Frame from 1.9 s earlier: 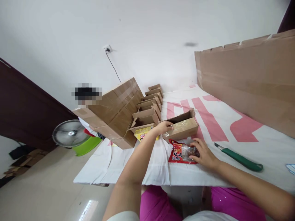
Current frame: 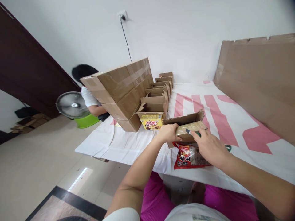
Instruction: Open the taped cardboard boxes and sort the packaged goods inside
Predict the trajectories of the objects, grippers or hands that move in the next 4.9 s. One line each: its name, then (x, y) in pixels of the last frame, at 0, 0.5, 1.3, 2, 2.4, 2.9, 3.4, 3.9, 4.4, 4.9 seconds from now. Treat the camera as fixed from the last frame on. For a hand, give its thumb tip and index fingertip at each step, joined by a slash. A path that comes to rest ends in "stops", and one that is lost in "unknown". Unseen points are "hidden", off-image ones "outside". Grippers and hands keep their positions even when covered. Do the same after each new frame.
green utility knife: (203, 137) (199, 135) (197, 136) (191, 129) (190, 127) (191, 125) (197, 124) (201, 127) (214, 130) (216, 134)
left hand: (181, 140)/(177, 128) (181, 141)/(177, 128) (182, 141)/(177, 129) (183, 142)/(178, 130) (182, 142)/(177, 131) (183, 143)/(178, 131) (184, 142)/(179, 131) (185, 143)/(179, 132) (189, 141)/(185, 122) (188, 127)/(189, 130)
right hand: (202, 138)/(192, 132) (198, 135)/(191, 130) (195, 134)/(190, 129) (187, 130)/(187, 123) (189, 127)/(186, 122) (191, 127)/(188, 121) (196, 126)/(194, 120) (199, 128)/(198, 123) (205, 131)/(203, 126) (204, 135)/(202, 128)

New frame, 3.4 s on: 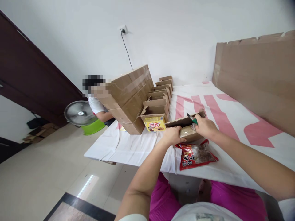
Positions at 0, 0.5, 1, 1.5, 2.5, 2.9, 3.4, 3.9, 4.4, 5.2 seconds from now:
small open cardboard box: (186, 130) (187, 129) (191, 127) (193, 128) (190, 127) (189, 128) (187, 125) (186, 125) (187, 124) (191, 122)
green utility knife: (195, 122) (200, 123) (211, 125) (211, 129) (213, 132) (212, 132) (212, 128) (208, 123) (212, 126) (218, 132)
left hand: (186, 140)/(181, 130) (187, 141)/(181, 131) (190, 138)/(186, 121) (189, 126)/(190, 128) (189, 128)/(190, 129) (189, 127)/(191, 128) (191, 132)/(190, 132) (190, 133)/(190, 133) (193, 136)/(192, 138) (184, 122)/(186, 121)
right hand: (196, 124)/(194, 119) (199, 126)/(198, 121) (205, 128)/(203, 124) (204, 132)/(202, 125) (198, 131)/(197, 131) (197, 130)/(196, 130) (197, 129)/(198, 128) (194, 126)/(195, 126) (193, 118)/(194, 119) (206, 136)/(204, 134)

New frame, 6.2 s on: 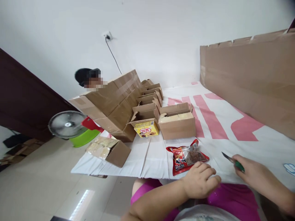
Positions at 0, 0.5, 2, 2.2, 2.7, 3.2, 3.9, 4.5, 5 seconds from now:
red snack packet: (187, 157) (187, 157) (187, 157) (187, 157) (186, 160) (181, 140) (143, 155) (147, 143) (152, 124)
small open cardboard box: (177, 123) (178, 123) (147, 140) (149, 145) (150, 147) (150, 147) (139, 138) (142, 130) (147, 115)
green utility knife: (238, 165) (249, 163) (246, 152) (234, 147) stops
left hand: (218, 184)/(218, 178) (171, 129)/(171, 121) (133, 151)/(137, 150) (144, 165)/(143, 164) (181, 168)/(175, 158) (175, 147)/(169, 138) (140, 161)/(124, 161) (150, 148)/(136, 142) (155, 128)/(143, 123)
right hand: (236, 168)/(231, 165) (243, 161)/(243, 159) (223, 145)/(222, 142) (209, 149)/(209, 146) (195, 163)/(194, 154) (190, 144)/(190, 138) (184, 160)/(182, 157) (183, 160)/(182, 160) (183, 160)/(182, 160)

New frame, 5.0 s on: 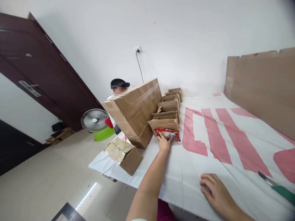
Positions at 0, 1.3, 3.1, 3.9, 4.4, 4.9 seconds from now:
small cardboard box with shiny tape: (124, 155) (124, 155) (195, 174) (194, 179) stops
small white and blue paper tag: (179, 142) (179, 142) (181, 137) outside outside outside
left hand: (171, 139)/(159, 131) (106, 147)/(105, 147) (179, 145)/(178, 143) outside outside (169, 154)/(167, 152)
right hand: (202, 188)/(201, 188) (202, 188)/(201, 187) (224, 180)/(220, 177) outside outside outside

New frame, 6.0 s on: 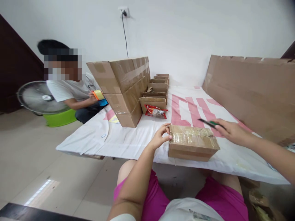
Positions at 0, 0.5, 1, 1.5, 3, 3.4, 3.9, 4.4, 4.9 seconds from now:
green utility knife: (214, 125) (190, 131) (210, 128) (200, 128) (227, 155) stops
left hand: (172, 136)/(168, 134) (173, 137)/(167, 133) (172, 136)/(167, 132) (173, 137)/(173, 131) (174, 146)/(176, 135) (181, 152)/(180, 135) (178, 155)/(174, 123) (178, 157)/(172, 122) (177, 157)/(168, 122)
right hand: (215, 126)/(209, 121) (191, 133)/(185, 132) (211, 125)/(207, 122) (203, 128)/(197, 130) (217, 136)/(212, 135) (205, 156)/(205, 156) (197, 141)/(199, 149) (190, 143)/(195, 136) (196, 141)/(194, 136)

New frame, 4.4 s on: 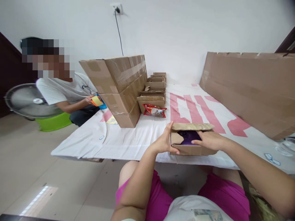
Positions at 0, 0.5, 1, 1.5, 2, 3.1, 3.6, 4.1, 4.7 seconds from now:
green utility knife: (230, 149) (230, 149) (230, 149) (230, 149) (230, 149) (230, 149) (230, 149) (230, 149) (214, 143)
small cardboard box with shiny tape: (192, 139) (193, 139) (183, 129) (163, 117) (164, 117) stops
purple tissue pack: (190, 137) (190, 136) (207, 122) (202, 145) (201, 144) (176, 141) (160, 137) stops
left hand: (180, 155)/(172, 121) (179, 156)/(168, 121) (173, 143)/(159, 115) (154, 127)/(145, 115) (193, 146)/(190, 140) (177, 142)/(172, 133) (151, 122)/(147, 116) (151, 113)/(151, 112) (150, 115)/(150, 113)
right hand: (192, 140)/(195, 134) (198, 138)/(195, 133) (222, 119)/(226, 116) (212, 145)/(213, 144) (212, 148)/(208, 145) (189, 146)/(185, 137) (182, 152)/(177, 152) (181, 152)/(178, 154) (217, 145)/(215, 140)

